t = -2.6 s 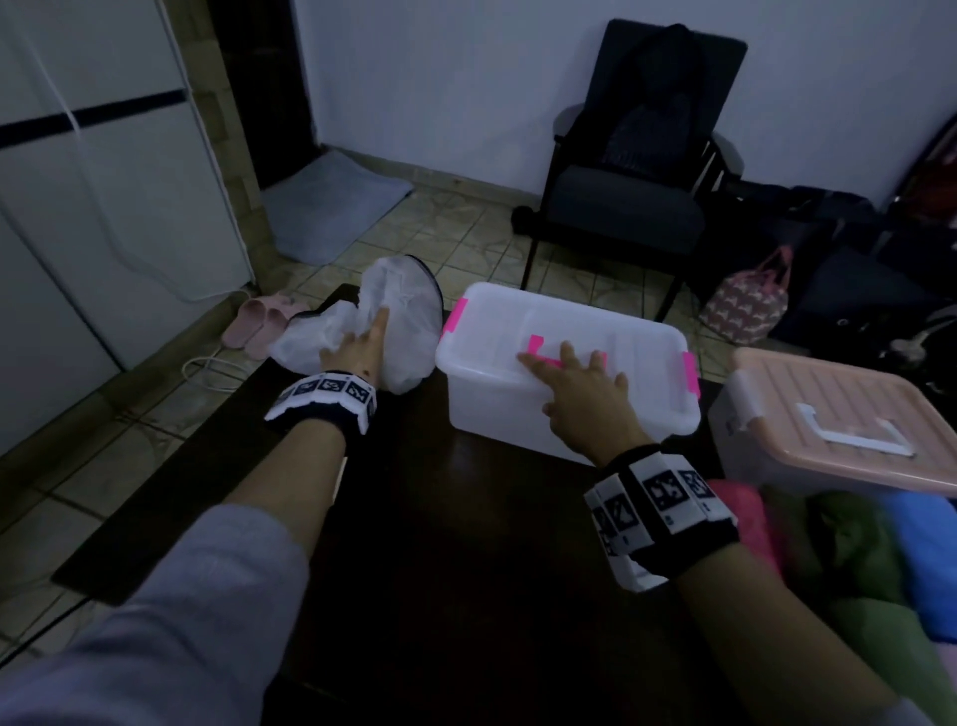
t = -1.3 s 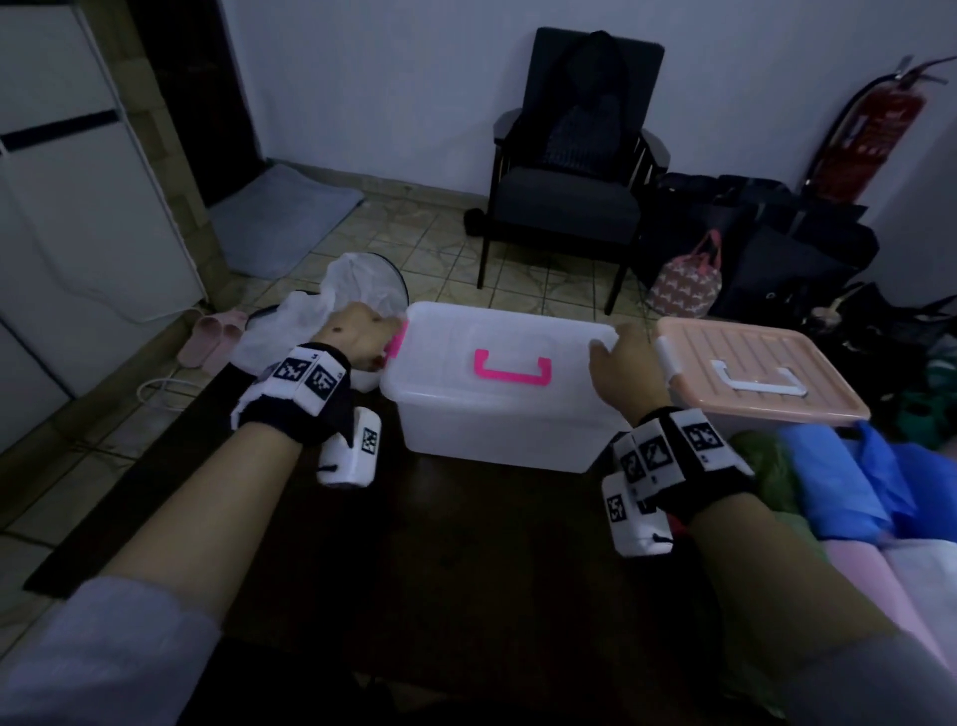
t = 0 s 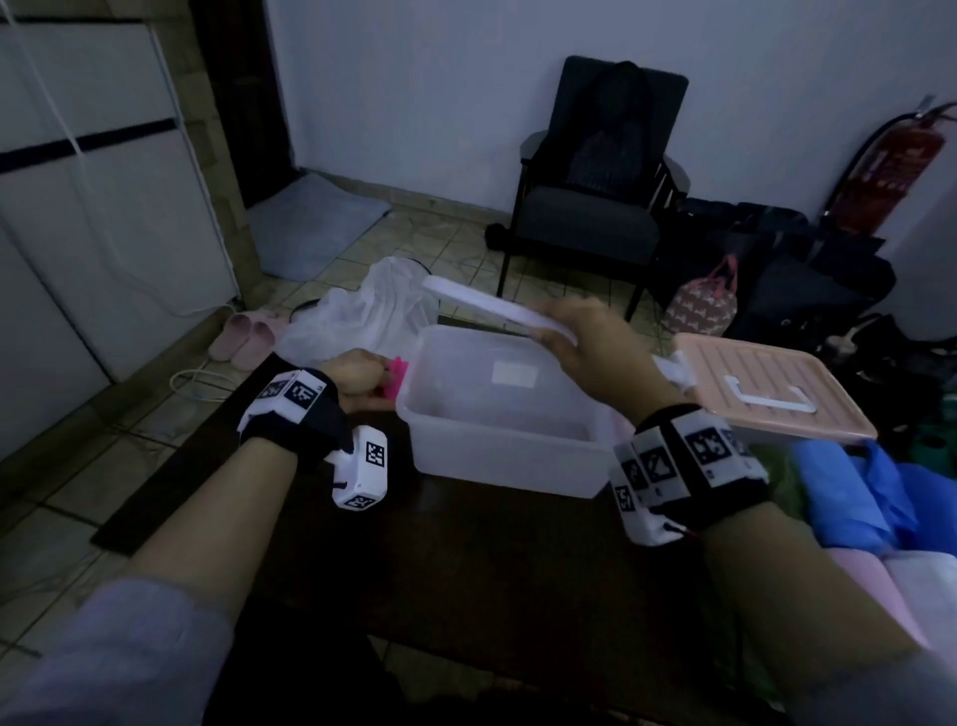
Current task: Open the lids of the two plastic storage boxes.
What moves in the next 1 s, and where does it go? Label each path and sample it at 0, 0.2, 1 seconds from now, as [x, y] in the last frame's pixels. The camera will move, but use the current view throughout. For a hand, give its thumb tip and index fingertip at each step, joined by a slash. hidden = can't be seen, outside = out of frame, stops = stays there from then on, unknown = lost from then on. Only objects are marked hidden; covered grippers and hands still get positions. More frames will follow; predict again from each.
clear lid with pink handle: [546, 325] [547, 295] [487, 321]
left hand: [390, 386]/[411, 378] [379, 353]/[383, 358] [380, 316]/[381, 325]
right hand: [530, 322]/[525, 305] [550, 259]/[544, 251] [494, 272]/[493, 280]

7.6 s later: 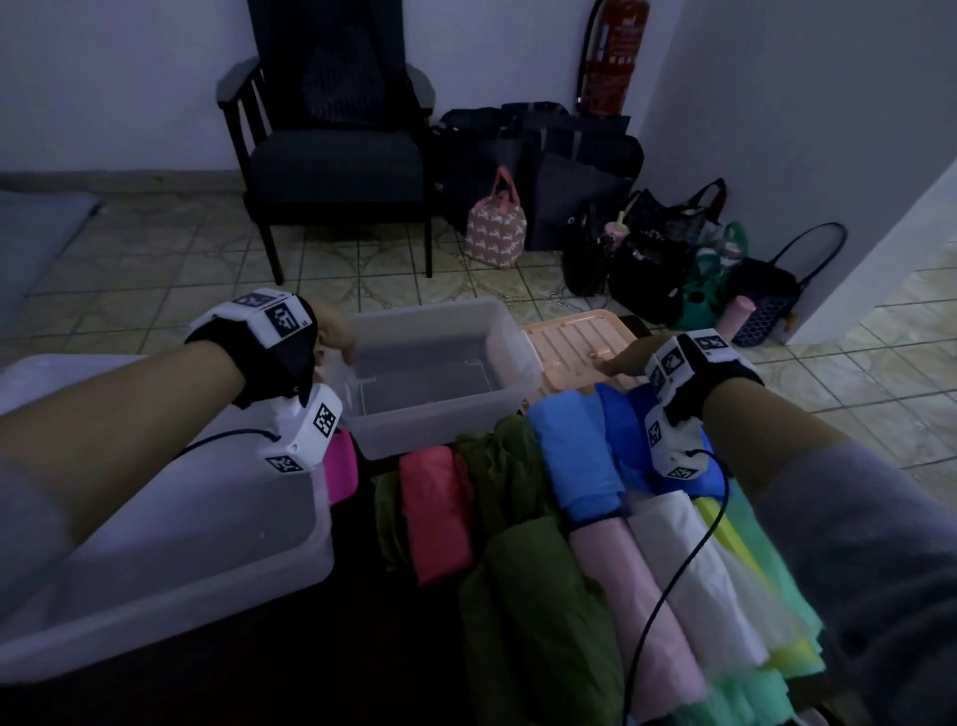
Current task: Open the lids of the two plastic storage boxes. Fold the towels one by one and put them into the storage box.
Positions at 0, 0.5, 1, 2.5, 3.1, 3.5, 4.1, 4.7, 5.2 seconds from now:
large clear box with pink latches: [157, 516] [157, 516] [181, 509] outside outside stops
olive green towel: [550, 614] [550, 614] [550, 614] [550, 614] [550, 614] [527, 585] [358, 609] [317, 675] [298, 679]
left hand: [343, 363]/[345, 367] [251, 284]/[231, 275] outside outside outside [259, 710]/[207, 658] [258, 710]/[212, 655] [249, 715]/[210, 655] outside/[280, 655]
right hand: [593, 371]/[626, 361] [536, 333]/[553, 331] outside outside/[259, 672] [345, 679]/[346, 623] [517, 609]/[557, 566] [342, 677]/[360, 551] [280, 685]/[297, 580] [291, 617]/[337, 633]

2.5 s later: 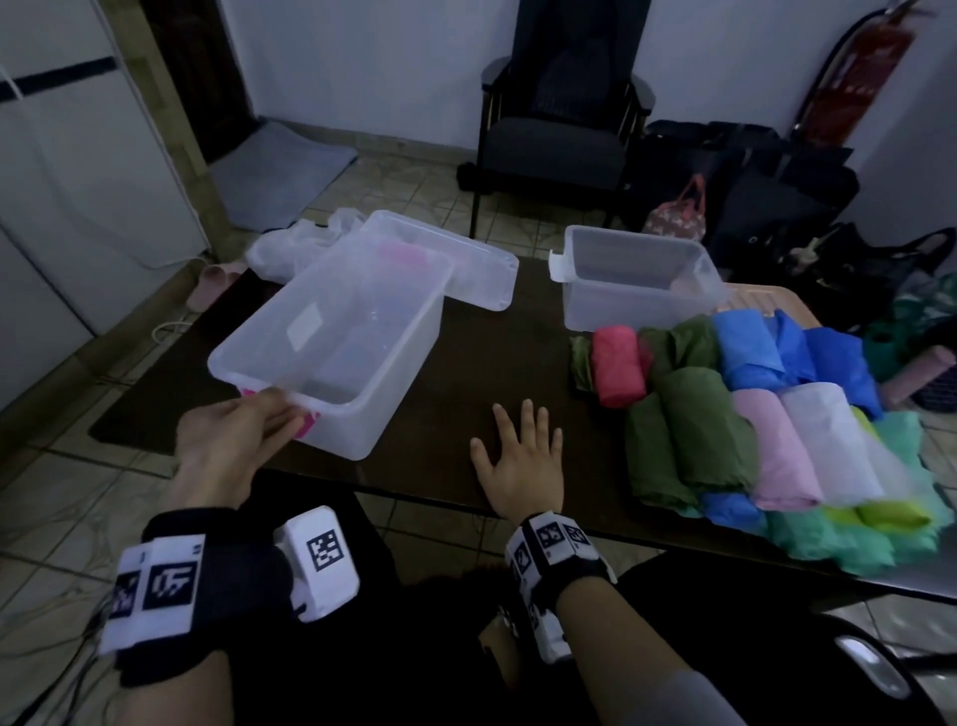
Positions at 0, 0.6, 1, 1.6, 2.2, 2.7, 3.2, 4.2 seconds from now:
olive green towel: [706, 427] [706, 427] [695, 404] [596, 356] [540, 408] [530, 406] [503, 397] [505, 410]
left hand: [287, 385]/[288, 390] [467, 359]/[464, 333] [502, 416]/[472, 385] [499, 417]/[473, 386] [492, 420]/[472, 386] [561, 458]/[522, 389] [474, 342]/[457, 314] [504, 400]/[511, 376]
right hand: [477, 438]/[499, 403] [577, 392]/[575, 375] [688, 408]/[722, 398] [583, 382]/[605, 325] [527, 396]/[540, 353] [541, 363]/[549, 400] [541, 409]/[516, 366] [516, 468]/[503, 412]

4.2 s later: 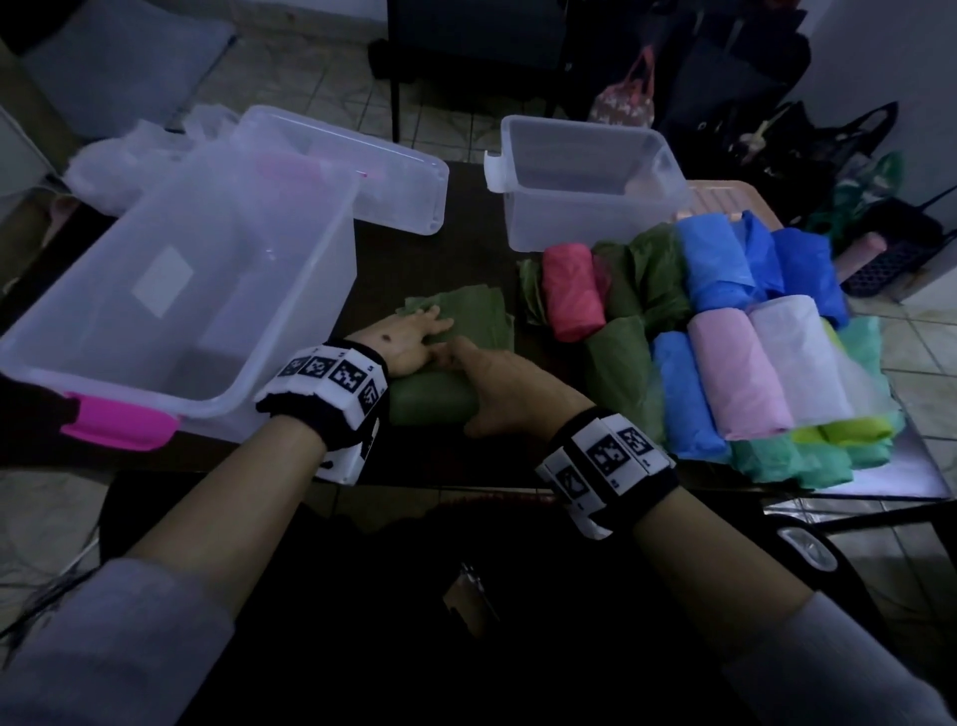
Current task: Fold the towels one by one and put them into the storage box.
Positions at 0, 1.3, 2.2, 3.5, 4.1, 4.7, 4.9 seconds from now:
large clear box with pink latches: [194, 287] [194, 287] [194, 287] [194, 287] [180, 263] [198, 264] [187, 266]
olive green towel: [446, 359] [454, 352] [442, 361] [160, 194] [145, 328] [176, 388] [173, 391]
left hand: [444, 349]/[450, 316] [438, 374]/[445, 338] [436, 383]/[439, 332] outside outside/[26, 412] outside/[31, 403] outside/[27, 404]
right hand: [465, 429]/[443, 364] [454, 385]/[447, 345] [448, 413]/[445, 313] [123, 208]/[194, 179] [137, 377]/[194, 304] [163, 409]/[210, 361] [153, 411]/[210, 353]

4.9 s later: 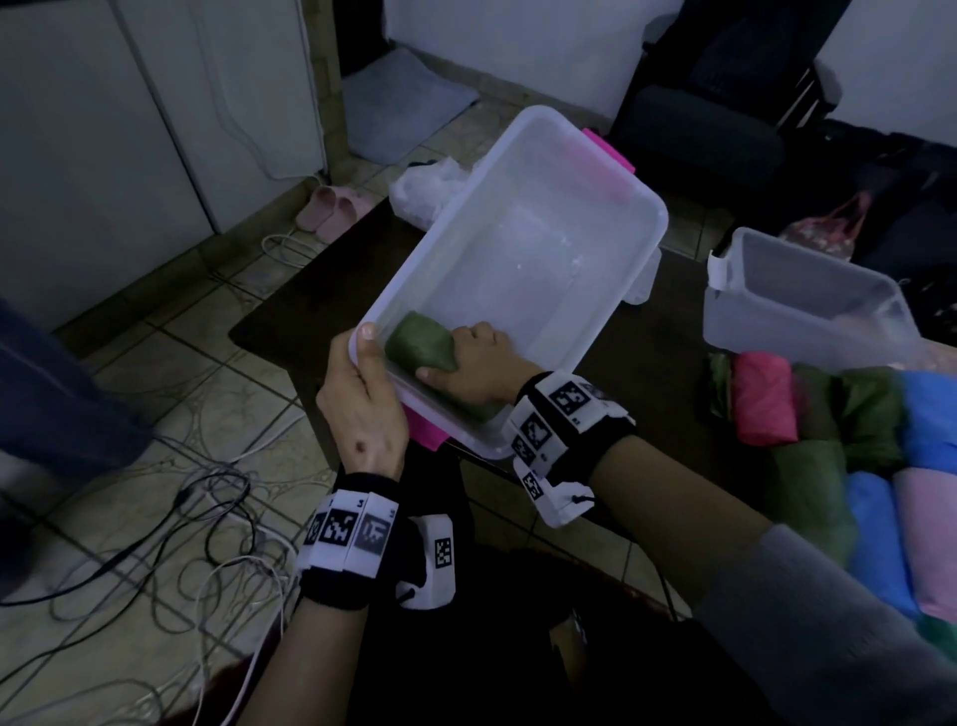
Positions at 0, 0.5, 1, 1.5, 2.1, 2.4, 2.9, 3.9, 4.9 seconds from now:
large clear box with pink latches: [511, 277] [490, 290] [480, 292] stops
coral red towel: [764, 397] [764, 397] [764, 397] [760, 390] [696, 407] [692, 415] [683, 389] [661, 413] [624, 409]
left hand: [357, 329]/[374, 334] [361, 280]/[366, 293] [382, 262]/[350, 258] [727, 359]/[686, 313] [653, 429]/[620, 363] [655, 433]/[622, 367] [647, 435]/[621, 365] [657, 353]/[635, 368] [648, 410]/[649, 375]
right hand: [419, 369]/[457, 340] [560, 283]/[602, 221] [558, 303]/[569, 294] [774, 370]/[801, 374] [740, 392]/[730, 388] [709, 418]/[694, 380] [696, 361]/[705, 372] [699, 444]/[678, 394] [616, 482]/[599, 414]

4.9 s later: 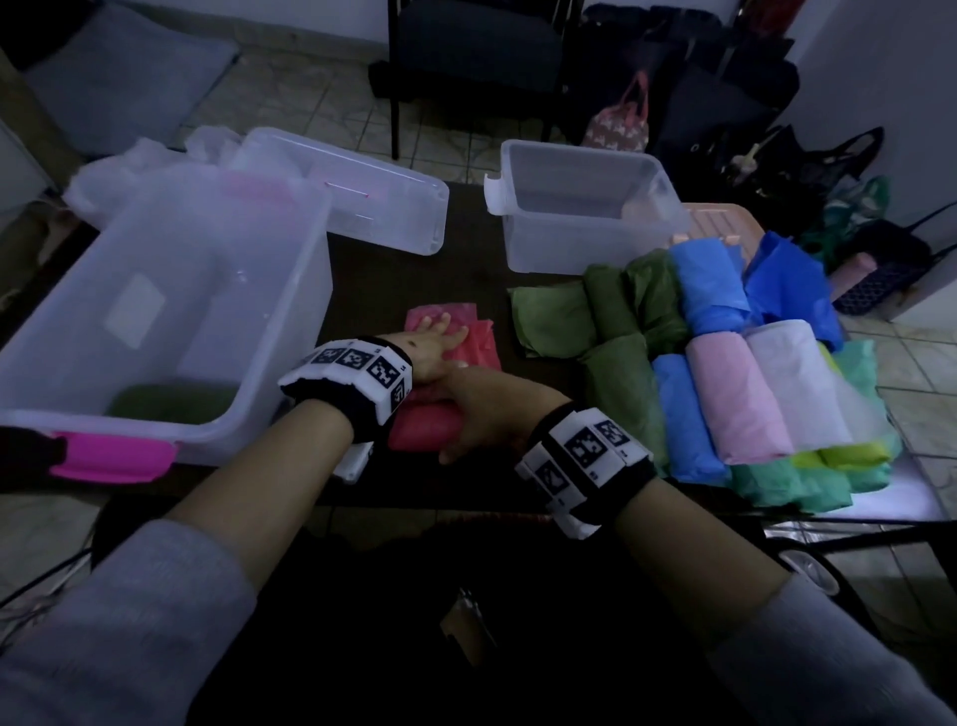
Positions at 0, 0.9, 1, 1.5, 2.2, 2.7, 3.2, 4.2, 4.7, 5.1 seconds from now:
large clear box with pink latches: [176, 314] [176, 314] [176, 314] [176, 314] [176, 314] [176, 314] [176, 314] [176, 314] [176, 314] [181, 295]
coral red towel: [443, 374] [447, 371] [451, 368] [451, 362] [458, 366] [452, 370] [459, 384] [358, 292] [80, 268] [154, 340]
left hand: [462, 368]/[459, 328] [451, 370]/[467, 326] [445, 356]/[461, 331] [447, 377]/[447, 359] [443, 405]/[451, 364] [439, 388]/[444, 354] [436, 386]/[449, 360] [204, 205]/[187, 168] outside/[14, 401] outside/[1, 422]
right hand: [442, 461]/[413, 392] [459, 453]/[441, 371] [463, 442]/[443, 378] [463, 394]/[465, 380] [463, 370]/[467, 352] [471, 398]/[464, 353] [450, 423]/[455, 342] [376, 273]/[377, 295] [109, 248]/[166, 252] [183, 339]/[223, 314]

